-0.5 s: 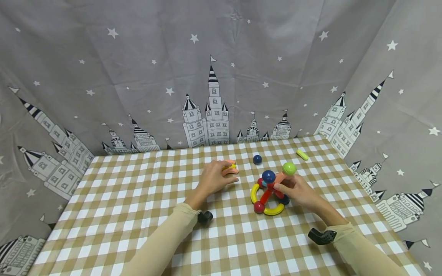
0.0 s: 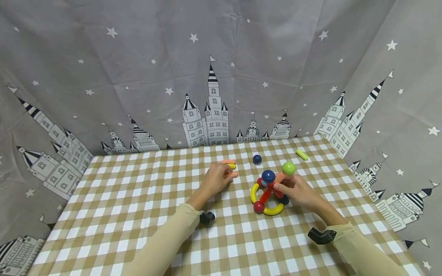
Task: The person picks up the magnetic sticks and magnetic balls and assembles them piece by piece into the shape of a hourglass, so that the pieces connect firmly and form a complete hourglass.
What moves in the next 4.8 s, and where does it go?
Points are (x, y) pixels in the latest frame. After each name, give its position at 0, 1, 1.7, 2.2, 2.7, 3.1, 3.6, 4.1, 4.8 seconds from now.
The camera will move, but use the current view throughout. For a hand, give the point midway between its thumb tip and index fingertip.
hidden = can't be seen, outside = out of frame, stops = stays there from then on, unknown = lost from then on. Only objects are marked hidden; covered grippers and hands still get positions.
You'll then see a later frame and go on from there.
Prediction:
multicolored magnetic stick-and-ball structure: (271, 189) (269, 187) (266, 183) stops
pink curved magnetic stick: (233, 175) (249, 161) (259, 150) (262, 151) (263, 153) (263, 153) (263, 156) (263, 158) (262, 159)
left hand: (227, 173) (243, 162) (254, 150) (255, 153) (257, 154) (255, 153) (256, 155) stops
right hand: (264, 182) (262, 180) (259, 177) (259, 177) (259, 177) (260, 174) (258, 167) stops

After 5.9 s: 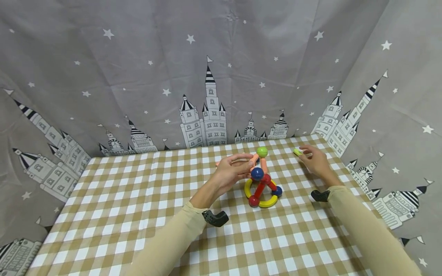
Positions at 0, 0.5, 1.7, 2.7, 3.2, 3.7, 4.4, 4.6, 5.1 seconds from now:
lime green straight magnetic stick: (298, 153) (298, 153) (295, 161) (271, 171) stops
right hand: (291, 151) (290, 153) (286, 159) (264, 171) (262, 169) (262, 169) (261, 169) (261, 170) (259, 176)

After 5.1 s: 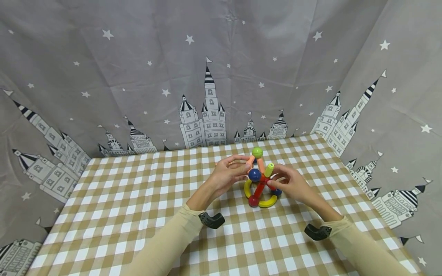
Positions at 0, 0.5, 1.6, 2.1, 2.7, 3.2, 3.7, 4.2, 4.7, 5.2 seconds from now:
multicolored magnetic stick-and-ball structure: (262, 182) (260, 182) (229, 184) stops
pink curved magnetic stick: (250, 162) (248, 162) (214, 166) stops
lime green straight magnetic stick: (269, 170) (267, 171) (233, 171) stops
left hand: (242, 161) (240, 162) (205, 166) stops
right hand: (258, 176) (256, 178) (225, 179) (229, 176) (248, 157) (247, 157) (246, 159) (246, 160) (246, 158) (244, 153)

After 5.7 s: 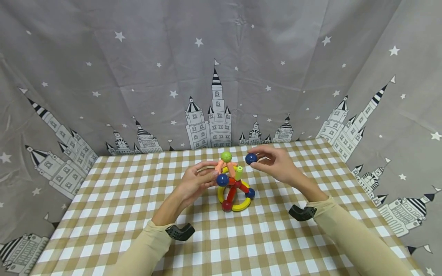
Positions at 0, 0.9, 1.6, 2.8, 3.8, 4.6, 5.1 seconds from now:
multicolored magnetic stick-and-ball structure: (233, 185) (234, 185) (234, 185) (232, 185) (213, 188) stops
pink curved magnetic stick: (219, 167) (218, 167) (219, 167) (216, 169) (195, 171) stops
lime green straight magnetic stick: (238, 173) (238, 175) (237, 174) (236, 175) (214, 176) stops
dark blue magnetic ball: (251, 159) (239, 163) (238, 163) (236, 164) (214, 165) stops
left hand: (210, 166) (210, 166) (210, 167) (209, 169) (186, 171) stops
right hand: (241, 159) (229, 164) (228, 163) (231, 186) (211, 187) (212, 189) (221, 169)

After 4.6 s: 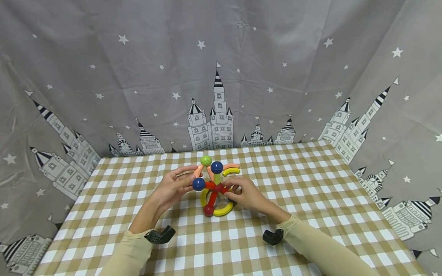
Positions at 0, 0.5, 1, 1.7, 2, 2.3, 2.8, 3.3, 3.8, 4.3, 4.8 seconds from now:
dark blue magnetic ball: (217, 167) (217, 167) (217, 168) (216, 168) (217, 167) (216, 168) (216, 167) (217, 168) (217, 168) (219, 167) (228, 170)
yellow curved magnetic stick: (231, 170) (231, 170) (231, 170) (230, 174) (232, 175) (235, 173) (237, 168) (234, 159) (222, 151) (221, 153) (222, 158)
right hand: (214, 190) (223, 170) (222, 170) (222, 174) (223, 176) (225, 174) (227, 167) (222, 157) (212, 147) (211, 150) (212, 154)

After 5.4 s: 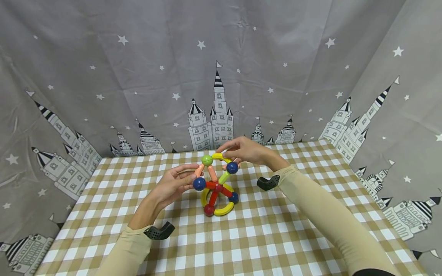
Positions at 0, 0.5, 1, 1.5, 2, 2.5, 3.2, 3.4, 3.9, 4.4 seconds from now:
pink curved magnetic stick: (225, 167) (225, 167) (225, 167) (225, 167) (225, 167) (225, 167) (225, 167) (228, 166) (233, 162) (246, 166)
right hand: (212, 154) (211, 154) (211, 156) (211, 156) (210, 155) (212, 154) (221, 158) (220, 161) (223, 164) (238, 167)

